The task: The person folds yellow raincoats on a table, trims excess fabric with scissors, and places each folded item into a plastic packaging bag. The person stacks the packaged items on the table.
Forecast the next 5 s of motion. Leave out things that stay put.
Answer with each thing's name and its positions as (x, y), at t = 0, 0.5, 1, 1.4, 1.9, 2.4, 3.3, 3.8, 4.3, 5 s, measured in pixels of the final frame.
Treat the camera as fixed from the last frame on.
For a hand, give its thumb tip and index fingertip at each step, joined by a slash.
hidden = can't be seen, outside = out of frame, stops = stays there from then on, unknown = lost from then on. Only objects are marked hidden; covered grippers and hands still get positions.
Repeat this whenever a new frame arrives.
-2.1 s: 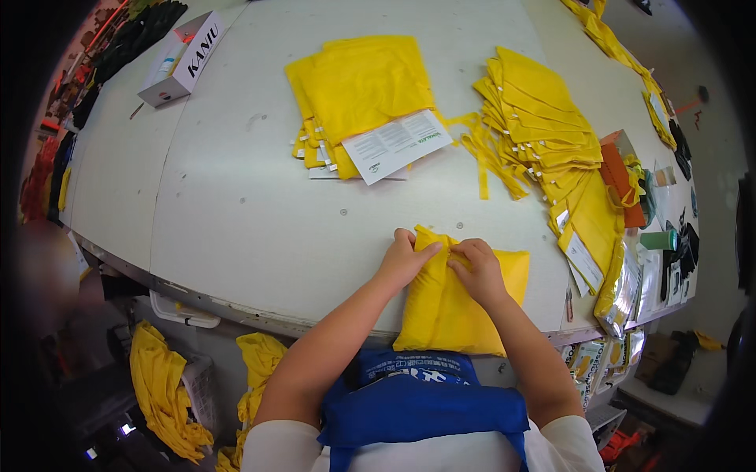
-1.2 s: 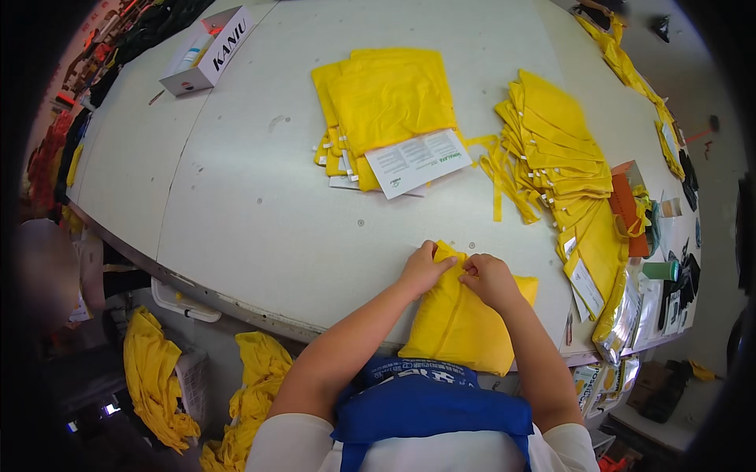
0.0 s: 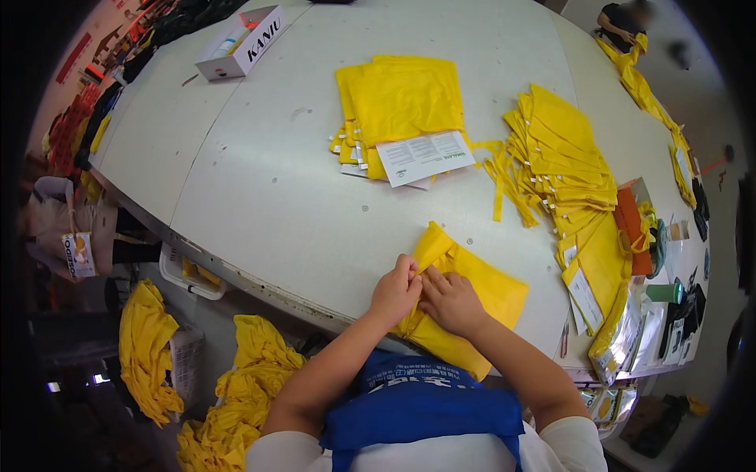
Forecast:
yellow HIMALAYA raincoat package: (461, 302) (456, 301) (455, 301) (523, 275) (439, 257) (434, 252) (471, 306) (475, 301) (469, 293) (441, 293)
left hand: (420, 278)/(416, 270) (404, 281)/(397, 271) (408, 298)/(397, 281) (457, 317)/(470, 287) (434, 288)/(441, 264) (454, 273)/(469, 250) (418, 276)/(413, 256) (427, 299)/(418, 284) (439, 296)/(437, 286) (468, 344)/(477, 340)
right hand: (425, 307)/(424, 278) (421, 299)/(425, 277) (412, 303)/(414, 281) (495, 331)/(492, 303) (473, 311)/(466, 298) (461, 305)/(464, 297) (532, 294)/(509, 278) (447, 300)/(442, 290) (450, 308)/(443, 287) (451, 343)/(437, 302)

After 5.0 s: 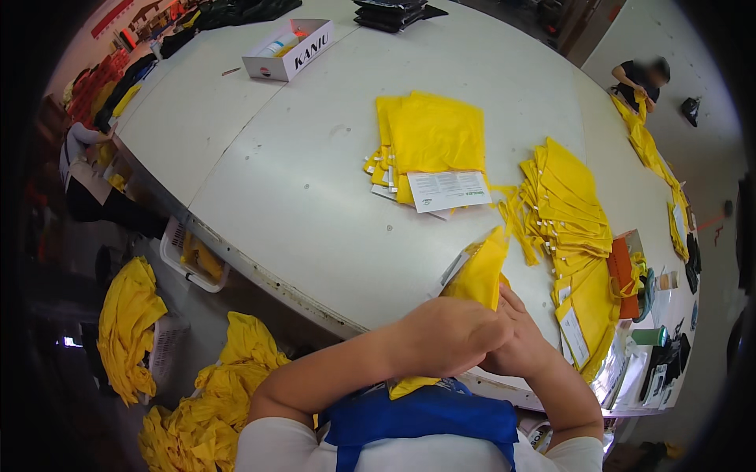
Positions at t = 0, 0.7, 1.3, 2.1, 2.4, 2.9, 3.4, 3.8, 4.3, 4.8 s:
yellow HIMALAYA raincoat package: (467, 301) (485, 335) (492, 361) (488, 371) (501, 357) (452, 335) (468, 334) (474, 334) (480, 330) (483, 326)
left hand: (487, 343)/(499, 336) (454, 317)/(466, 313) (471, 351)/(481, 340) (468, 363)/(484, 347) (473, 342)/(497, 334) (424, 327)/(411, 296) (441, 321)/(439, 305) (452, 316)/(449, 313) (448, 320)/(447, 315) (443, 327)/(442, 322)
right hand: (465, 349)/(460, 310) (498, 348)/(497, 332) (502, 379)/(496, 360) (509, 380)/(512, 371) (514, 359)/(515, 347) (437, 316)/(435, 314) (460, 324)/(465, 307) (442, 323)/(453, 305) (433, 366)/(430, 360) (438, 353)/(442, 347)

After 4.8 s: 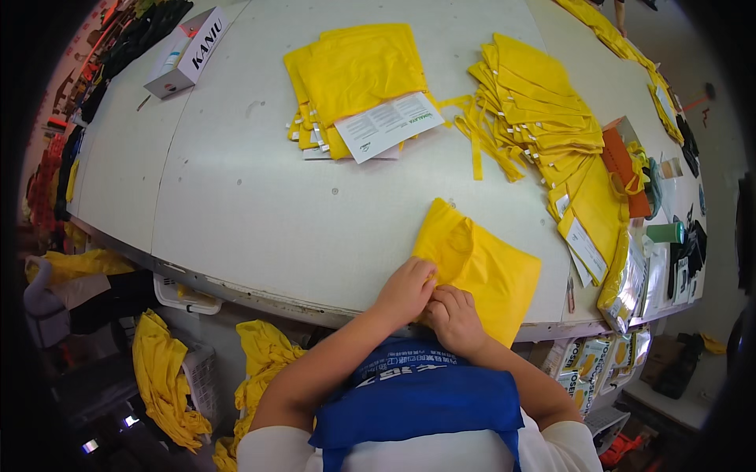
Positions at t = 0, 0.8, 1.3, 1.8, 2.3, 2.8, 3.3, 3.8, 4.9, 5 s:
yellow HIMALAYA raincoat package: (475, 271) (463, 271) (453, 290) (455, 292) (438, 281) (385, 256) (390, 258) (410, 292) (406, 273) (406, 274)
left hand: (429, 284)/(426, 279) (416, 325)/(406, 325) (416, 262)/(401, 244) (437, 261)/(426, 246) (427, 248)/(397, 230) (396, 251)/(365, 242) (399, 256)/(368, 246) (393, 286)/(372, 257) (374, 295)/(351, 274) (375, 295)/(352, 274)
right hand: (431, 316)/(433, 309) (444, 256)/(449, 250) (449, 240)/(456, 221) (455, 244)/(459, 234) (445, 288)/(444, 273) (401, 264)/(400, 263) (395, 243)/(388, 237) (419, 290)/(419, 248) (426, 273)/(423, 238) (430, 270)/(425, 236)

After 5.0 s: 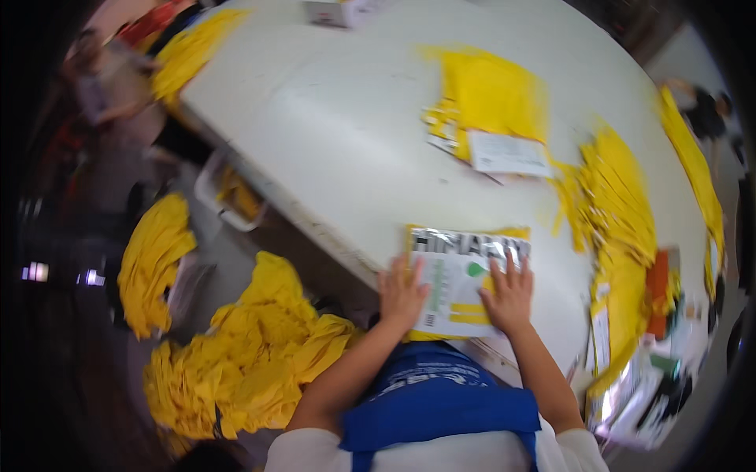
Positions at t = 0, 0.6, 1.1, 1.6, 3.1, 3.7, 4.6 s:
yellow HIMALAYA raincoat package: (465, 283) (448, 248) (449, 277) (506, 280) (449, 277) (562, 342) (623, 381)
left hand: (428, 287)/(421, 258) (431, 295)/(423, 279) (400, 295)/(409, 292) (448, 286)/(451, 271) (388, 258)/(389, 248) (460, 287)/(466, 281) (438, 301)/(444, 291)
right hand: (485, 291)/(497, 261) (469, 263)/(478, 243) (510, 275)/(502, 268) (549, 286)/(544, 277) (481, 309)/(490, 301) (560, 394)/(563, 379) (587, 385)/(592, 389)

